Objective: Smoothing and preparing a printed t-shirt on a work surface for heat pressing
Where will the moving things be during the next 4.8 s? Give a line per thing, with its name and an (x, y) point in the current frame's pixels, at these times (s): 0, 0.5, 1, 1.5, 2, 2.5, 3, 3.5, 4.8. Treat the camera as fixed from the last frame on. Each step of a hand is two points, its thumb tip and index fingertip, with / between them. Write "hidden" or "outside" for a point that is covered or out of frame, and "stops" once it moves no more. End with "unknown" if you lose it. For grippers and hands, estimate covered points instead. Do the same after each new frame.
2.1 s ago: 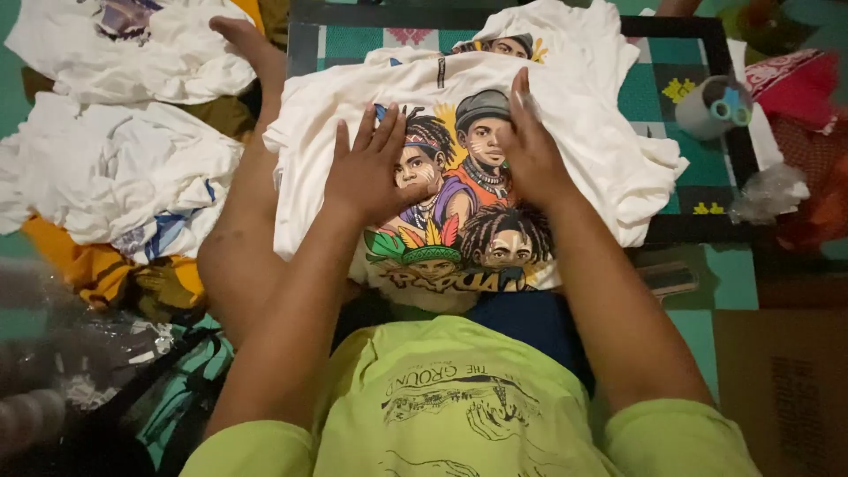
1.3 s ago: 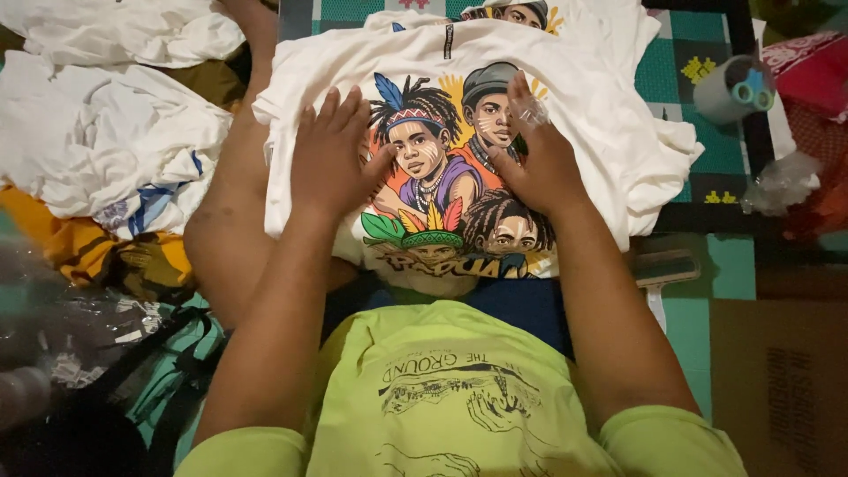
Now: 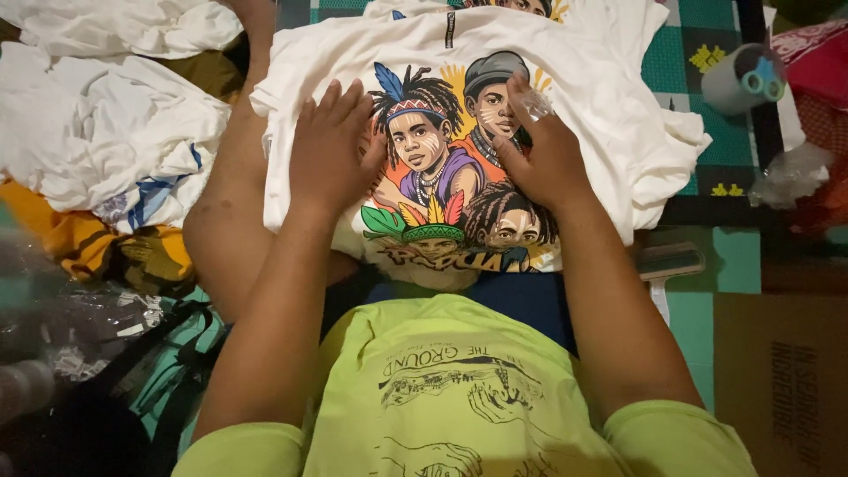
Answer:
piece of clear adhesive tape: (534, 103) (534, 105) (534, 105) (534, 106) (532, 105) (488, 96) (456, 111) (459, 113) (528, 71)
right hand: (497, 139)/(509, 80) (496, 140)/(507, 85) (497, 140)/(507, 85) (497, 140)/(506, 86) (496, 143)/(504, 88) (435, 148)/(462, 61) (412, 157)/(434, 89) (426, 170)/(440, 104) (502, 92)/(523, 46)

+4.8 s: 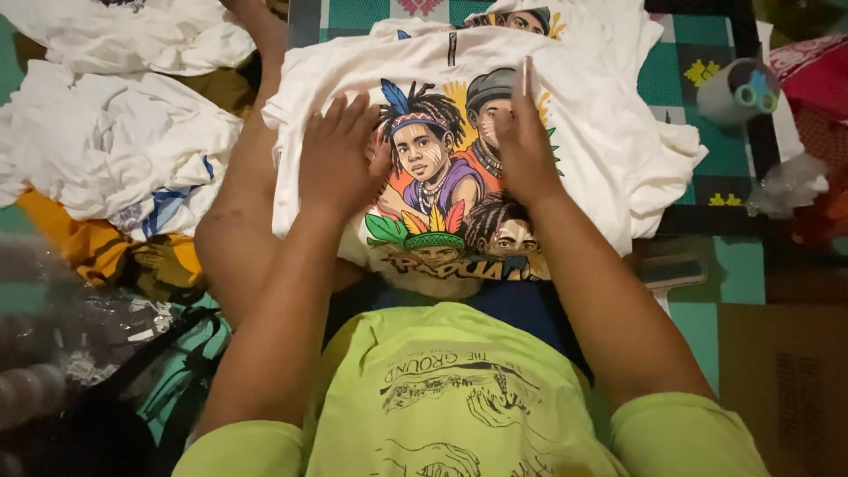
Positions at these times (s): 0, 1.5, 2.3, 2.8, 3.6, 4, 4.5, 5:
piece of clear adhesive tape: (527, 85) (470, 116) (469, 120) (512, 90) (484, 104) (478, 107) (467, 110) (465, 110)
right hand: (502, 105)/(523, 62) (436, 162)/(451, 110) (432, 162)/(450, 116) (461, 146)/(498, 72) (438, 161)/(462, 89) (438, 160)/(455, 96) (432, 165)/(451, 106) (433, 167)/(450, 112)

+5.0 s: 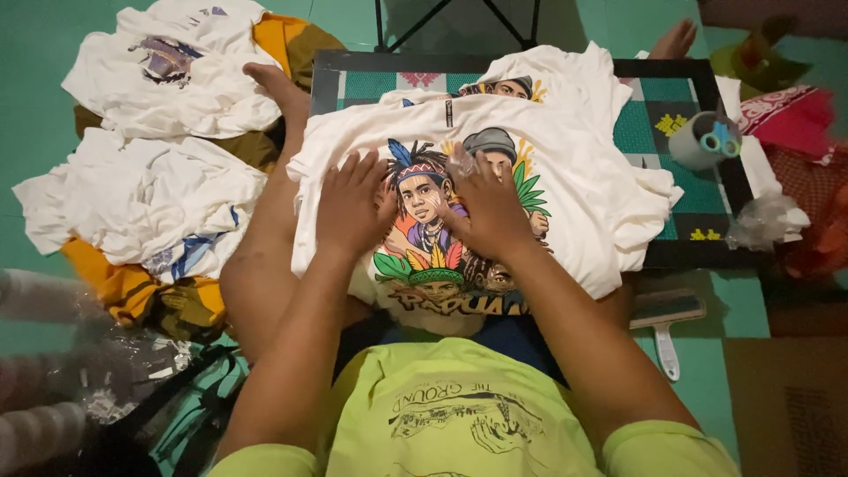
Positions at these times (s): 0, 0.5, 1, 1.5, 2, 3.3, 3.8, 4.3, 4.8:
piece of clear adhesive tape: (460, 163) (454, 172) (455, 174) (453, 176) (462, 163) (475, 154) (456, 170) (456, 166) (476, 150)
right hand: (433, 212)/(448, 165) (432, 214)/(442, 174) (431, 215)/(441, 174) (430, 215)/(439, 178) (431, 211)/(449, 163) (437, 203)/(457, 145) (432, 210)/(441, 172) (429, 210)/(445, 172) (439, 194)/(464, 131)

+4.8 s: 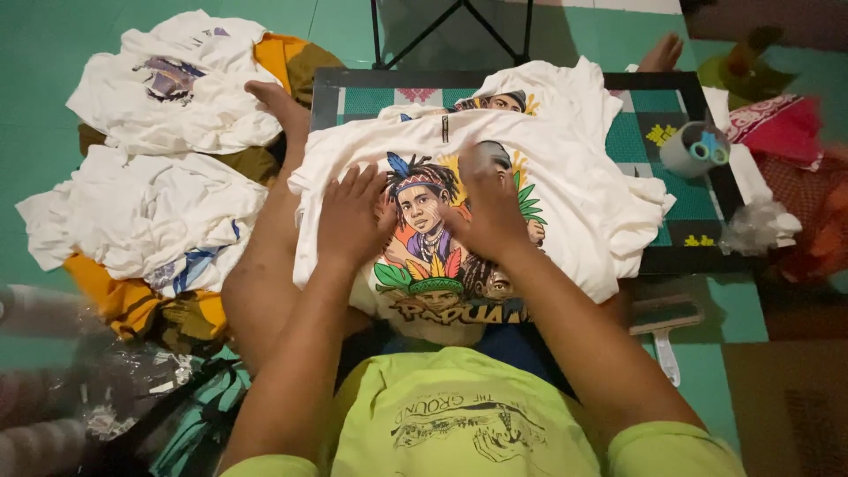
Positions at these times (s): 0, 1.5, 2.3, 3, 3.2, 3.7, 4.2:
piece of clear adhesive tape: (473, 162) (484, 151) (468, 164) (457, 173) (476, 155) (456, 177) (472, 159)
right hand: (437, 205)/(461, 143) (441, 196)/(477, 133) (436, 206)/(455, 155) (431, 210)/(444, 174) (436, 203)/(461, 140) (429, 211)/(445, 177) (434, 206)/(455, 151)

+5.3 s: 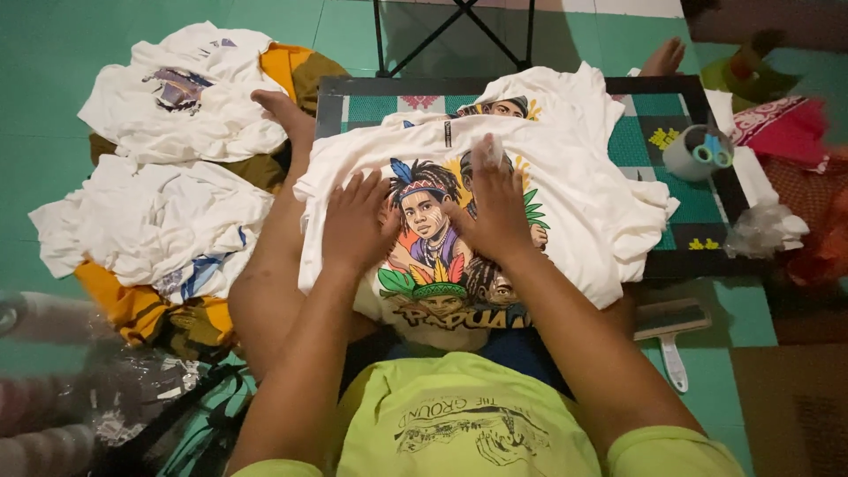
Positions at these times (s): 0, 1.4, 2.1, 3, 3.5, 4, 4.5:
piece of clear adhesive tape: (488, 155) (486, 191) (537, 158) (537, 175) (460, 186) (463, 183) (471, 184)
left hand: (397, 214)/(388, 183) (395, 215)/(386, 185) (394, 214)/(386, 185) (470, 206)/(458, 172) (454, 220)/(438, 164) stops
right hand: (442, 202)/(473, 146) (457, 236)/(475, 198) (491, 182)/(537, 137) (493, 207)/(529, 157) (432, 222)/(448, 184) (430, 226)/(447, 174) (434, 223)/(452, 182)

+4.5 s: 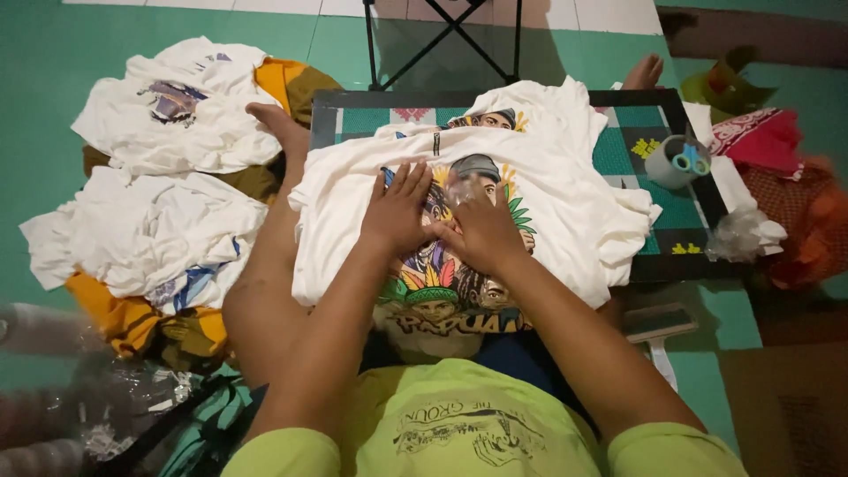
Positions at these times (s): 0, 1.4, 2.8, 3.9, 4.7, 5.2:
piece of clear adhesive tape: (462, 191) (470, 189) (478, 183) (473, 188) (477, 189) (485, 177)
right hand: (427, 229)/(443, 190) (433, 224)/(453, 191) (438, 212)/(465, 181) (440, 214)/(461, 183) (440, 213)/(462, 184) (448, 204)/(474, 165)

